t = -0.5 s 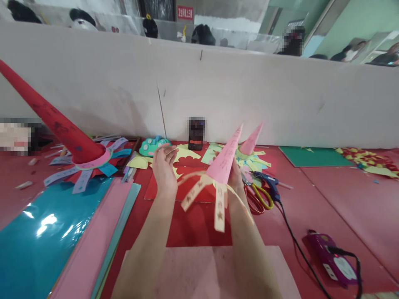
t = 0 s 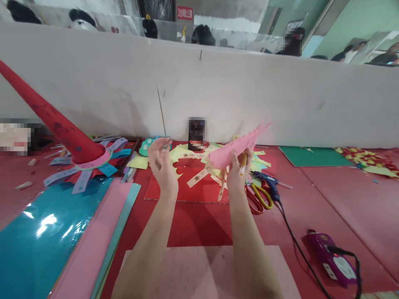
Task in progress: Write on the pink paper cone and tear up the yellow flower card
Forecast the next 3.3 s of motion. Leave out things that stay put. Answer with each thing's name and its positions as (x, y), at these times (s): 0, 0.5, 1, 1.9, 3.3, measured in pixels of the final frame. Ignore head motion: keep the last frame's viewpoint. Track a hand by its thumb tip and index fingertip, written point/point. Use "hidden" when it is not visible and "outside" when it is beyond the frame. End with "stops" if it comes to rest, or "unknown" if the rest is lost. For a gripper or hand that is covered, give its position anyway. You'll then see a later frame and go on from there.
pink paper cone hat with yellow strips: (229, 152) (222, 151) (221, 151) (211, 150) (208, 154)
yellow marker pen: (243, 163) (233, 167) (230, 167) (228, 164) (246, 173)
left hand: (169, 147)/(167, 140) (213, 167)/(206, 142) (212, 167)/(206, 146) (209, 166)/(203, 148) (210, 166)/(205, 155)
right hand: (234, 154)/(245, 145) (223, 155)/(242, 143) (218, 155)/(235, 147) (218, 157)/(217, 150) (242, 154)/(232, 148)

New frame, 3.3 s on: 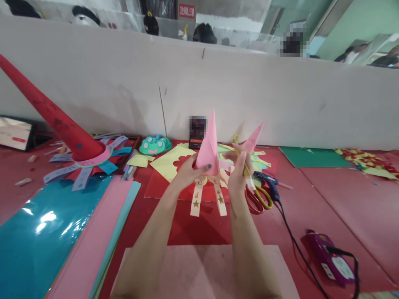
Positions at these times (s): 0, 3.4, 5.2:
pink paper cone hat with yellow strips: (209, 153) (209, 167) (205, 166)
yellow marker pen: (247, 173) (223, 188) hidden
left hand: (211, 165)/(206, 154) (212, 182)/(207, 164) (208, 179)/(205, 166)
right hand: (243, 153)/(233, 147) (221, 181)/(220, 179) unknown

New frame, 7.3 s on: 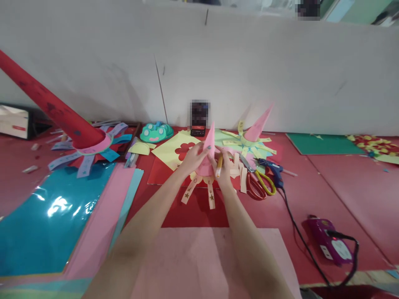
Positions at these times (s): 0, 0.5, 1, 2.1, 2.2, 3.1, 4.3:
pink paper cone hat with yellow strips: (208, 154) (203, 155) (204, 155) (207, 171) (208, 171) (206, 174) (210, 174)
yellow marker pen: (219, 164) (218, 166) (226, 167) (227, 190) (227, 189) (222, 190) (224, 201)
left hand: (210, 148)/(211, 146) (209, 150)/(208, 149) (210, 148)/(208, 146) (208, 181)/(203, 163) (209, 181)/(204, 164) (210, 184)/(207, 166) (214, 185)/(210, 170)
right hand: (210, 156)/(214, 147) (210, 157)/(213, 150) (222, 155)/(221, 153) (220, 178)/(218, 174) (219, 178)/(218, 172) (211, 180)/(214, 171) (221, 182)/(222, 171)

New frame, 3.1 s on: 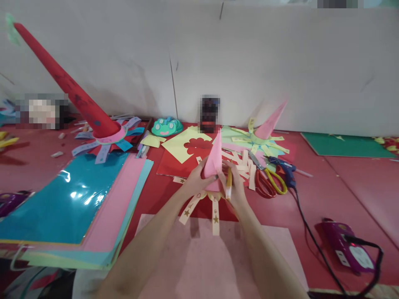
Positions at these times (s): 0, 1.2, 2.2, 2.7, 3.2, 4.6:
yellow marker pen: (229, 182) (231, 192) (228, 192) (230, 187) (231, 186) (243, 184)
left hand: (217, 176)/(215, 159) (222, 177)/(218, 163) (220, 179)/(219, 165) (222, 180)/(219, 164) (223, 182)/(220, 167) (223, 178)/(217, 160)
right hand: (219, 172)/(222, 163) (228, 174)/(230, 161) (224, 178)/(221, 167) (223, 174)/(229, 162) (220, 172)/(229, 160) (238, 168)/(240, 157)

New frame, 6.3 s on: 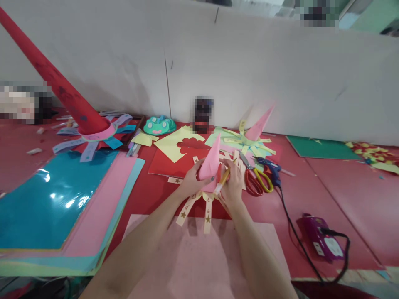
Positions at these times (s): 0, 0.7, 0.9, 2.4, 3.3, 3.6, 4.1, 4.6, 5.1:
yellow marker pen: (223, 180) (234, 183) (244, 194) (238, 189) (237, 191) (241, 193) (237, 191) stops
left hand: (214, 177)/(207, 160) (214, 176)/(209, 161) (216, 178)/(211, 164) (217, 177)/(215, 170) (216, 175)/(214, 167) (215, 175)/(214, 167) (213, 174)/(210, 166) (216, 175)/(213, 167) (215, 176)/(213, 169)
right hand: (223, 168)/(221, 161) (228, 169)/(227, 160) (231, 173)/(225, 168) (223, 175)/(225, 182) (224, 178)/(225, 176) (228, 176)/(228, 172) (227, 176)/(227, 177) (224, 175)/(226, 183) (221, 175)/(223, 182)

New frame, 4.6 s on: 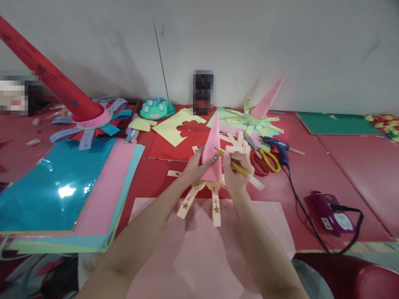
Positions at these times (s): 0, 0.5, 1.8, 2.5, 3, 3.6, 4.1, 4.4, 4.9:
yellow marker pen: (240, 169) (238, 168) (239, 169) (238, 169) (238, 168) (236, 166) stops
left hand: (217, 156)/(214, 148) (216, 157)/(214, 150) (221, 164)/(215, 149) stops
right hand: (226, 154)/(228, 162) (223, 154)/(225, 161) (228, 152)/(230, 166) (224, 154)/(227, 166) (225, 153)/(226, 163) (224, 152)/(223, 159) (222, 154)/(220, 156) (220, 155)/(219, 156) (219, 155)/(220, 161)

